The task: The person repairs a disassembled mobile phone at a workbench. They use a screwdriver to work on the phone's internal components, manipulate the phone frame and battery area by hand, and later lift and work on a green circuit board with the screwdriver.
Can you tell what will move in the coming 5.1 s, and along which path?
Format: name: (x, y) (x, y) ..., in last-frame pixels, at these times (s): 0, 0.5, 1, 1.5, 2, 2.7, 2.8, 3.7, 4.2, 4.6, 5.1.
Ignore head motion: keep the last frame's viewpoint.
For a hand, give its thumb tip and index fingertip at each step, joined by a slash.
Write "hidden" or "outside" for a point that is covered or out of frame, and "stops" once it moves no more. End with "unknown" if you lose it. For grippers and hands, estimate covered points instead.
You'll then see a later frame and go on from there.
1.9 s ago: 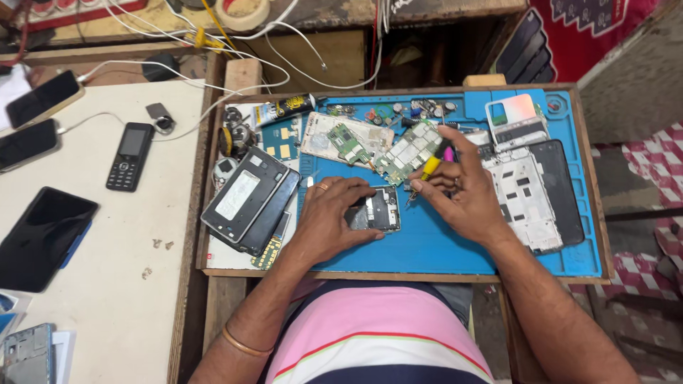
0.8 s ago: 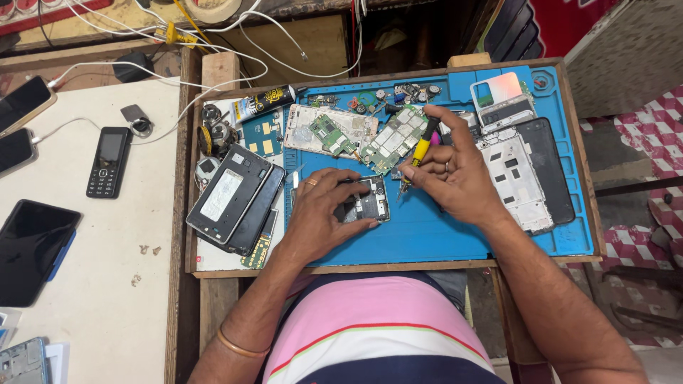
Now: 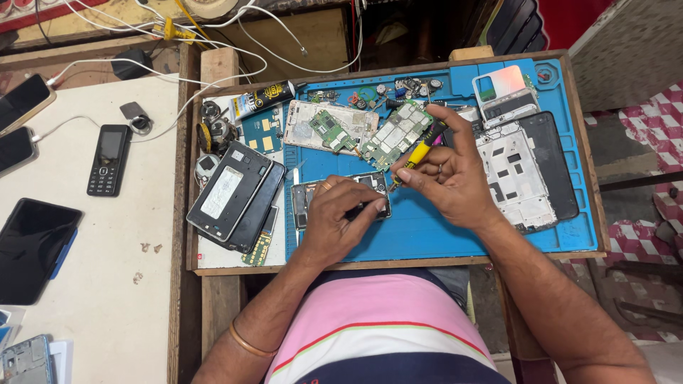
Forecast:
yellow and black screwdriver: (419, 153) (438, 132) (428, 137) (424, 137) (430, 153) (392, 147) (392, 147) (394, 147) (387, 149) (389, 141) (397, 137)
left hand: (382, 205)/(380, 199) (370, 192)/(369, 188) (338, 173)/(349, 184) (363, 188)/(367, 176) (355, 189)/(363, 189) (328, 172)/(339, 193) (329, 171)/(340, 192) (333, 172)/(344, 191) (334, 169)/(346, 185) (334, 166)/(349, 182) (328, 163)/(353, 171)
right hand: (406, 172)/(430, 109) (420, 150)/(463, 90) (414, 156)/(451, 97) (404, 155)/(452, 98) (410, 169)/(457, 117) (374, 164)/(418, 111) (374, 164)/(418, 111) (376, 163)/(420, 112) (369, 165)/(410, 119) (374, 159)/(414, 107) (381, 154)/(424, 103)

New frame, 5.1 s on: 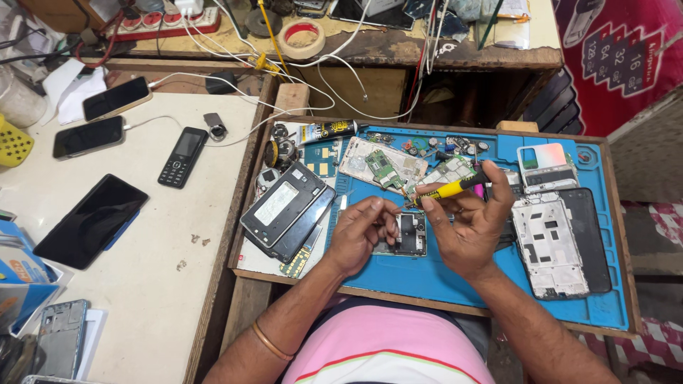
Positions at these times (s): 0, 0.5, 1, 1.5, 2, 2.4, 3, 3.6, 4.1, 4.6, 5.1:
yellow and black screwdriver: (449, 190) (453, 192) (448, 197) (461, 197) (460, 221) (452, 225) (447, 228) (445, 230) (448, 214) stops
left hand: (376, 201)/(397, 213) (388, 213)/(396, 217) (385, 212)/(392, 217) (382, 210)/(396, 216) (407, 257)/(399, 216) (406, 260)/(399, 221) (407, 259)/(400, 221) (408, 260)/(401, 221) (410, 253)/(400, 214) stops
right hand: (430, 202)/(479, 165) (433, 204)/(485, 166) (429, 208)/(478, 175) (438, 209)/(495, 178) (446, 235)/(479, 201) (438, 238)/(465, 206) (434, 240)/(455, 210) (433, 241)/(453, 212) (441, 235)/(458, 189) (437, 236)/(456, 193) (432, 227)/(456, 195)

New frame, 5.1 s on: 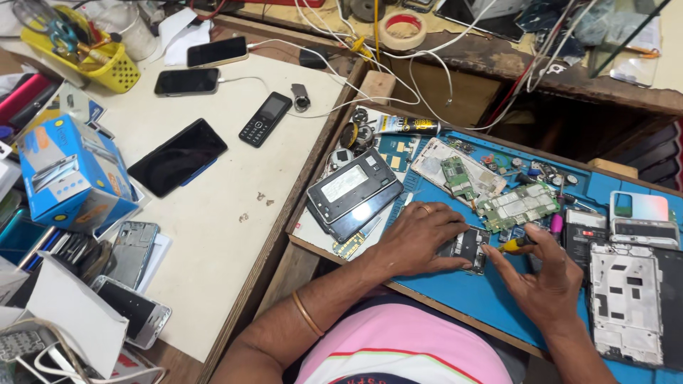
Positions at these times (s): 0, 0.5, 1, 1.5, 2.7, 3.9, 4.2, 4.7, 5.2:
right hand: (492, 252)/(533, 227) (497, 255)/(538, 221) (486, 255)/(522, 224) (479, 250)/(517, 218) (483, 253)/(517, 222) (486, 255)/(520, 236) (487, 259)/(523, 231) stops

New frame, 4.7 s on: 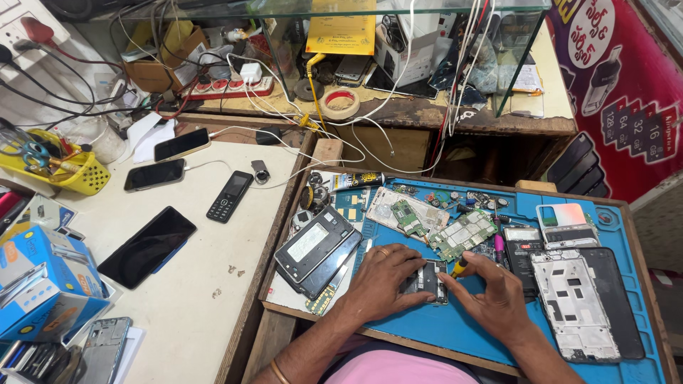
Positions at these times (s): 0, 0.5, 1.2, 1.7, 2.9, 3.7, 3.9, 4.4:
disassembled phone with mint-green edge: (404, 279) (405, 281) (404, 281) (405, 281) (402, 282) (423, 268) (425, 268) (430, 268)
left hand: (431, 301)/(421, 263) (430, 300)/(423, 263) (431, 301)/(422, 264) (431, 301)/(422, 263) (430, 311)/(418, 251) (413, 244)/(408, 233) (415, 254)/(408, 239) (417, 262)/(419, 241)
right hand: (444, 282)/(468, 252) (448, 287)/(467, 256) (452, 288)/(464, 254) (448, 285)/(463, 250) (465, 276)/(463, 247) (461, 278)/(458, 254) (443, 290)/(439, 268) (446, 292)/(441, 273)

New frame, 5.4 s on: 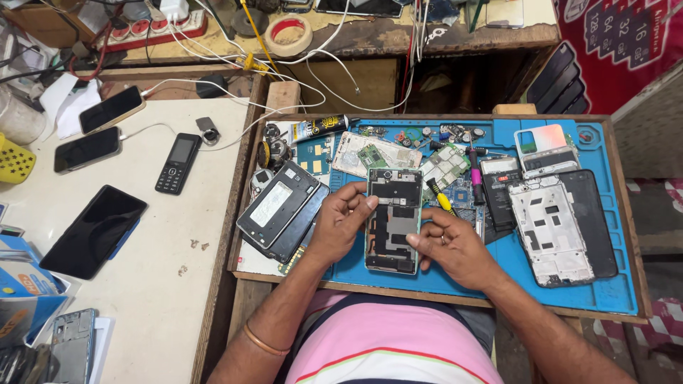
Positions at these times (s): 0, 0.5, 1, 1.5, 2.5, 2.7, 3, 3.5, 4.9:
disassembled phone with mint-green edge: (393, 220) (415, 237) (412, 232) (410, 233) (410, 229) (412, 230) (408, 232) (411, 229) (405, 196)
left hand: (374, 201)/(383, 190) (399, 218)/(405, 204) (403, 218)/(400, 211) (404, 220)/(398, 218) (82, 223)/(47, 215) (84, 226)/(53, 219) (80, 226)/(54, 213) (81, 215)/(41, 202) (388, 204)/(389, 183)
right hand: (412, 239)/(404, 223) (428, 222)/(419, 212) (425, 220)/(417, 206) (423, 225)/(427, 182) (422, 225)/(430, 177) (424, 224)/(432, 179) (420, 225)/(427, 178) (421, 223)/(431, 177) (426, 234)/(429, 191)

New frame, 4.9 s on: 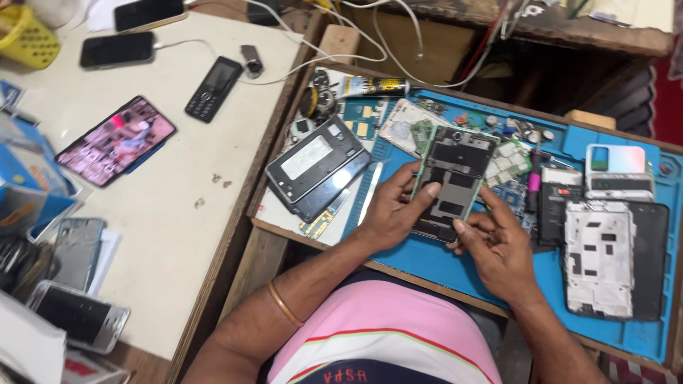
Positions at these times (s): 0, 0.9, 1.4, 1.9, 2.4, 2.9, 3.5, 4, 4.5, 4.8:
disassembled phone with mint-green edge: (450, 185) (436, 188) (432, 189) (432, 189) (429, 190) (433, 188) (431, 190) (432, 192) (442, 188) (438, 191)
left hand: (434, 189)/(438, 167) (432, 188)/(430, 179) (427, 183)/(430, 175) (425, 187)/(429, 177) (426, 187)/(429, 174) (429, 188)/(430, 176) (430, 187)/(429, 178) (430, 189)/(431, 180) (435, 194)/(440, 181) (430, 195)/(438, 181)
right hand: (461, 229)/(475, 185) (450, 227)/(463, 185) (447, 227)/(459, 186) (446, 226)/(459, 184) (445, 226)/(456, 186) (447, 225)/(459, 184) (445, 226)/(456, 186) (444, 228)/(456, 187) (456, 227)/(467, 187) (450, 231)/(461, 192)

